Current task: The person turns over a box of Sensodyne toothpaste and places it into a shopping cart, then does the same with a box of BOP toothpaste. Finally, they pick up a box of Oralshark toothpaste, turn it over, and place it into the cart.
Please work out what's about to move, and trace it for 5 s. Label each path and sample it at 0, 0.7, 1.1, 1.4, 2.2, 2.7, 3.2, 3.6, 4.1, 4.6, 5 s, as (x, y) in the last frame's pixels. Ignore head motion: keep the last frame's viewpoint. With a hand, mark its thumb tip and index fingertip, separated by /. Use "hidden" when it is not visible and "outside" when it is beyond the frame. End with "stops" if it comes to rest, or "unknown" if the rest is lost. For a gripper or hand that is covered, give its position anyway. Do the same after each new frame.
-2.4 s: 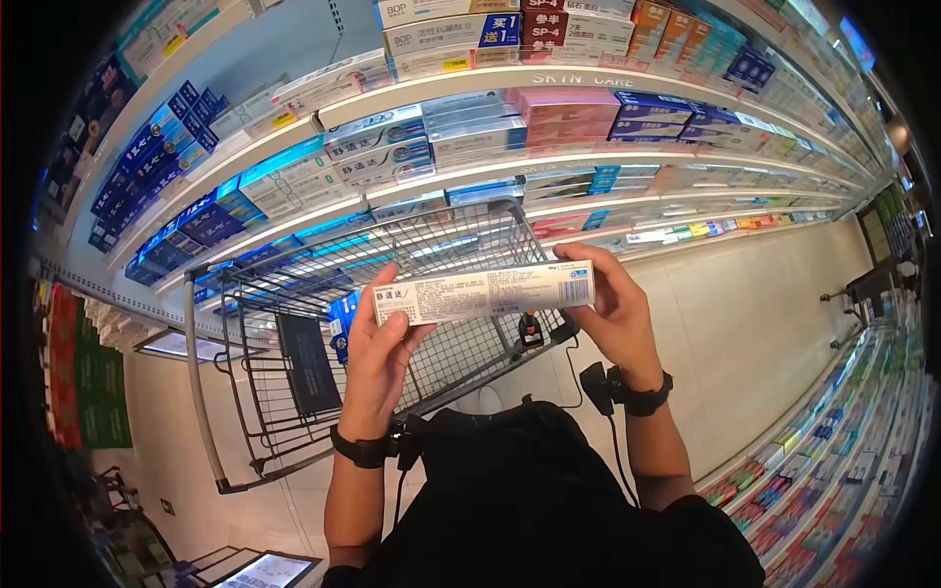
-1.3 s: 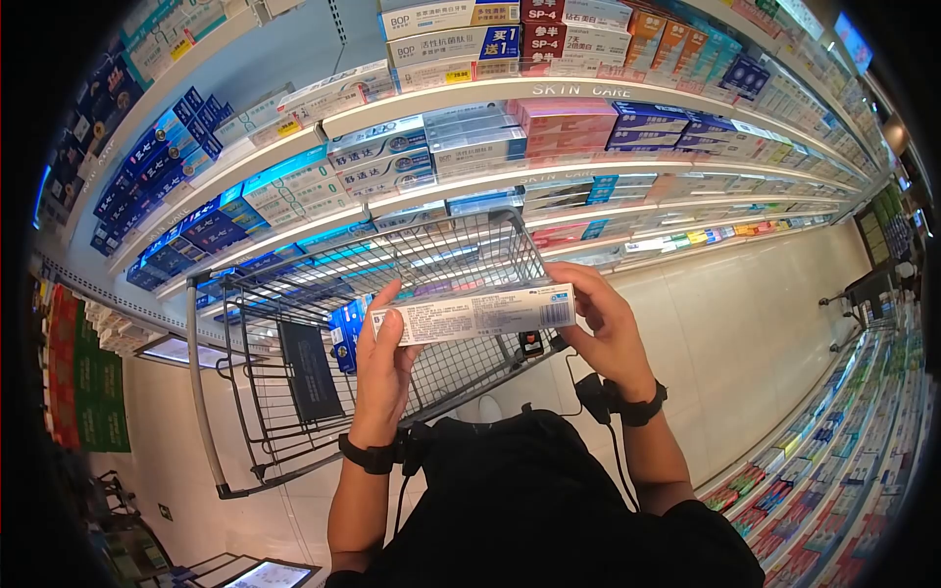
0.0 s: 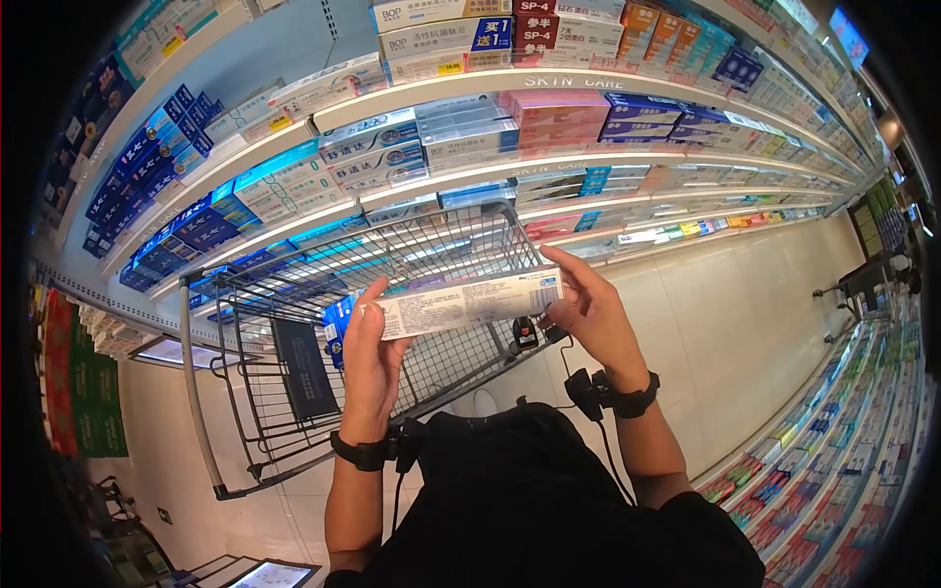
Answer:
white Sensodyne toothpaste box: (463, 304) (476, 296) (486, 295) (492, 288) (413, 303) (420, 311) (409, 317) stops
left hand: (366, 303)/(386, 280) (386, 318)/(388, 274) (406, 324)/(405, 276) (454, 356)/(430, 292) (401, 364)/(389, 338) (395, 432)/(386, 401) (393, 426)/(388, 404) (393, 425)/(388, 405) (392, 428)/(387, 407) (390, 434)/(390, 414) (394, 439)/(392, 415)
right hand: (543, 308)/(544, 251) (557, 314)/(561, 240) (568, 308)/(581, 228) (564, 265)/(550, 237) (418, 320)/(418, 311) (424, 321)/(430, 315) (414, 324)/(420, 319) (416, 325)/(421, 321) (419, 318)/(427, 309) (292, 177)/(284, 155) (316, 86)/(307, 62)

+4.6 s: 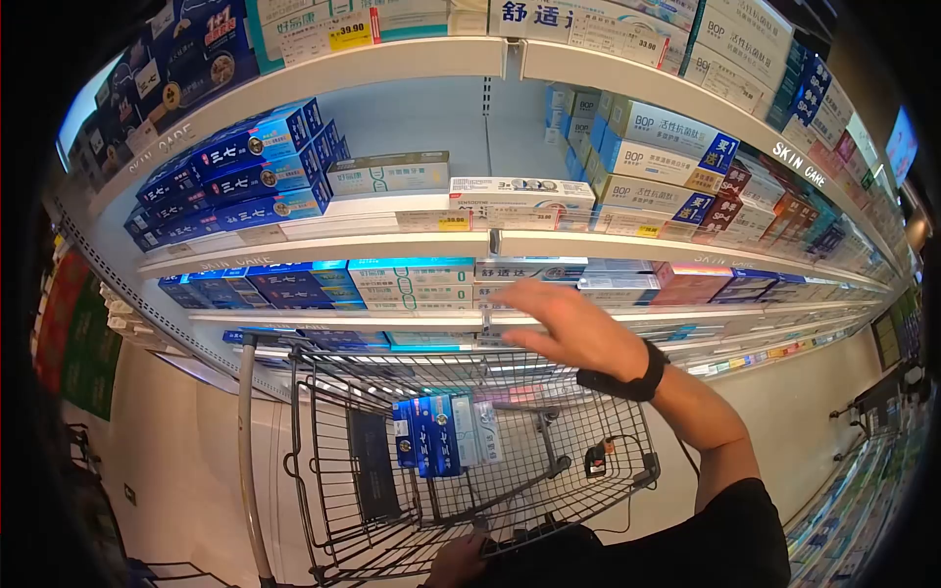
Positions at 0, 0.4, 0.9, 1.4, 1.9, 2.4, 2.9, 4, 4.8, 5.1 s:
white Sensodyne toothpaste box: (522, 198) (510, 193) (511, 192) (486, 177) (491, 337) (600, 480) (612, 486) (648, 494) stops
left hand: (487, 560)/(486, 540) (483, 562)/(482, 539) (480, 563)/(484, 543) (483, 560)/(484, 541) (499, 550)/(487, 514) (573, 521)/(545, 460) (572, 515)/(551, 474) (592, 517)/(580, 468) (585, 519)/(585, 478) (580, 515)/(586, 479)
right hand: (512, 338)/(498, 299) (520, 201)/(507, 159) (520, 204)/(509, 173) (504, 184)/(491, 154) (540, 348)/(498, 283) (630, 481)/(610, 460) (725, 468)/(723, 423) (726, 473)/(708, 462) (732, 499)/(738, 451) (724, 508)/(737, 453)

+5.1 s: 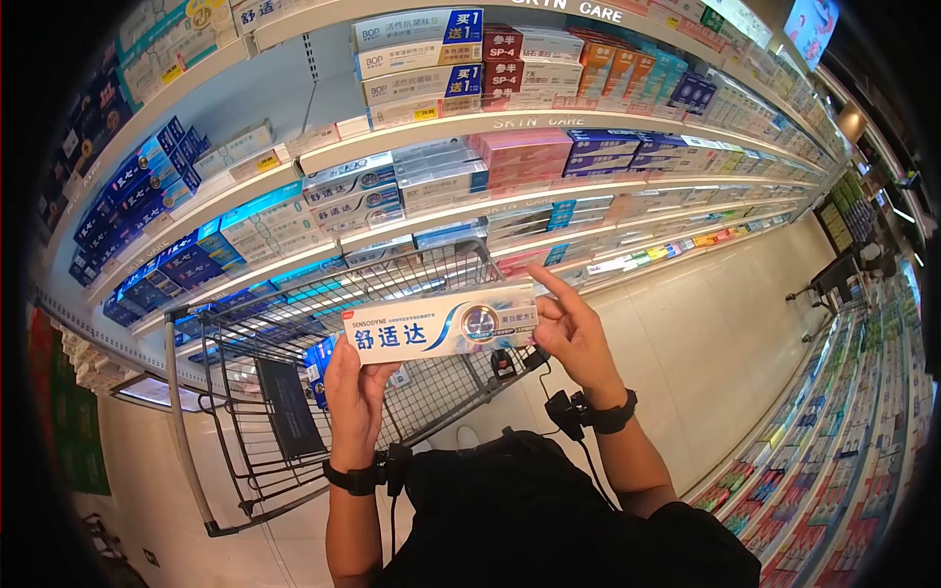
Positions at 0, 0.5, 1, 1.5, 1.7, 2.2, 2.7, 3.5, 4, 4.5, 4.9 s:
white Sensodyne toothpaste box: (441, 323) (448, 322) (458, 323) (454, 317) (454, 325) (448, 327) (465, 321) (477, 335) (478, 337) (483, 348) (430, 345)
left hand: (344, 343)/(364, 319) (355, 340)/(373, 320) (367, 333)/(382, 312) (361, 332)/(376, 311) (368, 332)/(375, 310) (378, 341)/(369, 311) (398, 349)/(373, 305) (424, 368)/(414, 338) (435, 380)/(415, 347) (466, 412)/(454, 393) (428, 394)/(428, 383)
right hand: (534, 331)/(533, 267) (535, 313)/(529, 276) (541, 312)/(527, 285) (527, 329)/(524, 285) (527, 333)/(523, 285) (532, 324)/(526, 277) (542, 315)/(536, 276) (546, 322)/(553, 265) (545, 327)/(541, 275) (507, 323)/(501, 295) (435, 375)/(431, 356)

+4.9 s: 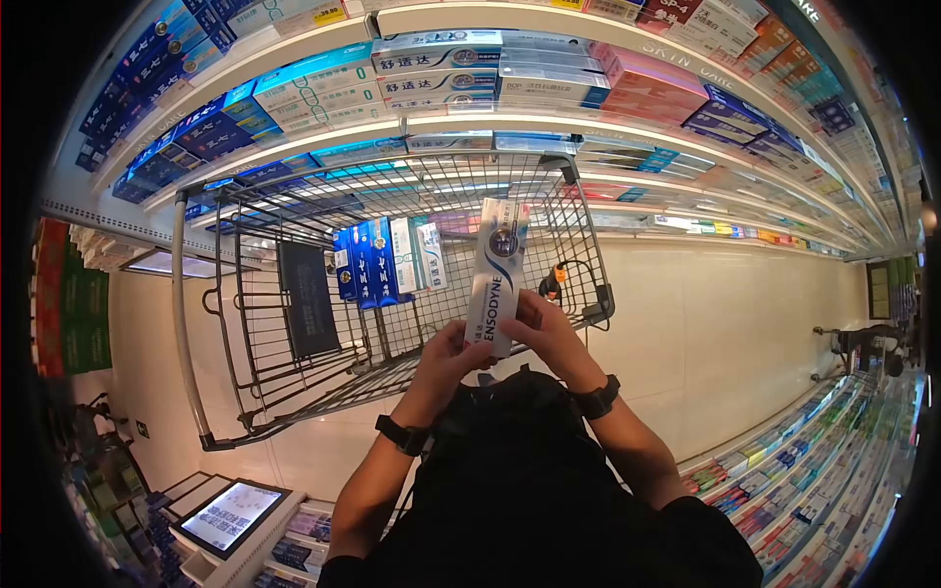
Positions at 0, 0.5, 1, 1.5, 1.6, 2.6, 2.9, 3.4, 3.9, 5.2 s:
white Sensodyne toothpaste box: (497, 276) (477, 271) (454, 261) (445, 264) (445, 265) (462, 277) stops
wire shopping cart: (394, 290) (394, 290) (394, 290) (394, 290) (394, 290) (394, 290) (394, 290) (400, 282) (427, 309) (422, 299)
left hand: (487, 345)/(486, 325) (442, 327)/(425, 301) (417, 384)/(403, 353) (411, 385)/(405, 357) (412, 386)/(407, 358) (417, 390)/(410, 374) (418, 396)/(408, 373) (425, 396)/(414, 381) (446, 423)/(436, 405) (455, 436)/(454, 425)
right hand: (502, 324)/(499, 295) (456, 309)/(450, 282) (444, 277)/(452, 276) (439, 276)/(448, 273) (444, 275)/(450, 272) (519, 290)/(525, 284) (549, 314)/(553, 310) (558, 321)/(561, 319) (583, 349)/(585, 346) (600, 358)/(602, 356)

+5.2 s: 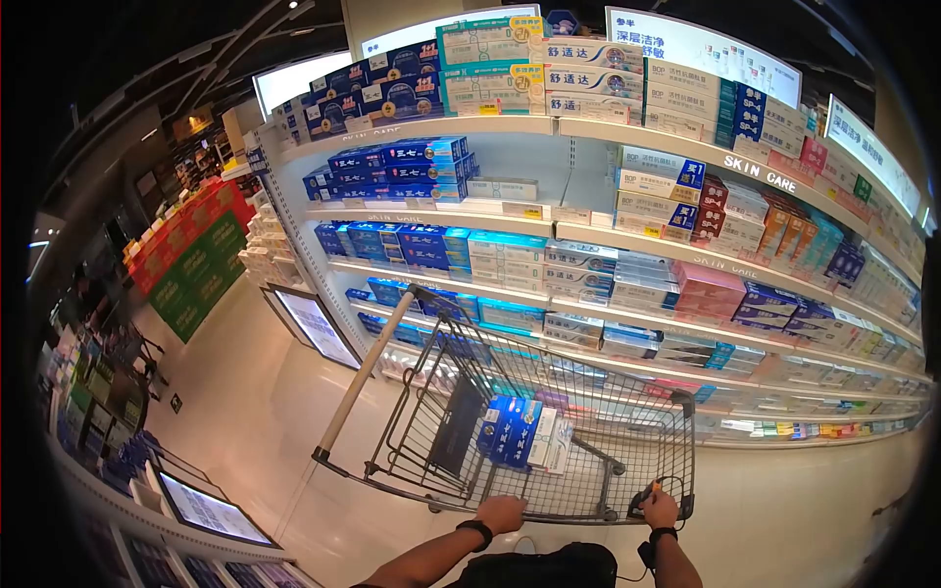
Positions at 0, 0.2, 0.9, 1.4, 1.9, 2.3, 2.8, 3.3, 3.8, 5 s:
wire shopping cart: (522, 429) (522, 430) (538, 442) (536, 444) (532, 449) (532, 449) (534, 439) stops

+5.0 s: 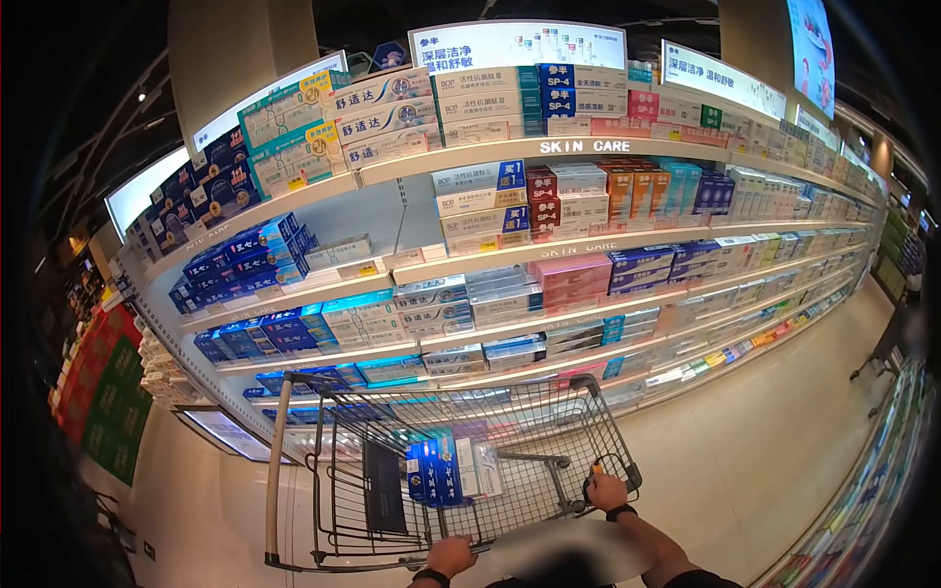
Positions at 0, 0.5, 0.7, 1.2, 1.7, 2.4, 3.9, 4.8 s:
BOP toothpaste twin pack: (481, 187) (481, 187) (481, 187) (481, 187) (481, 187) (472, 190) (525, 360) (514, 486)
left hand: (478, 557)/(468, 547) (480, 555)/(469, 543) (488, 548)/(480, 531) (446, 276)/(422, 261) (442, 208)/(418, 201) (446, 213)/(437, 204) (467, 377)/(474, 371) (429, 507)/(445, 483)
right hand: (592, 485)/(594, 484) (589, 485)/(593, 484) (589, 461)/(589, 450) (558, 239)/(558, 218) (523, 184)/(535, 165) (511, 187)/(522, 164) (574, 343)/(572, 324) (593, 448)/(569, 436)

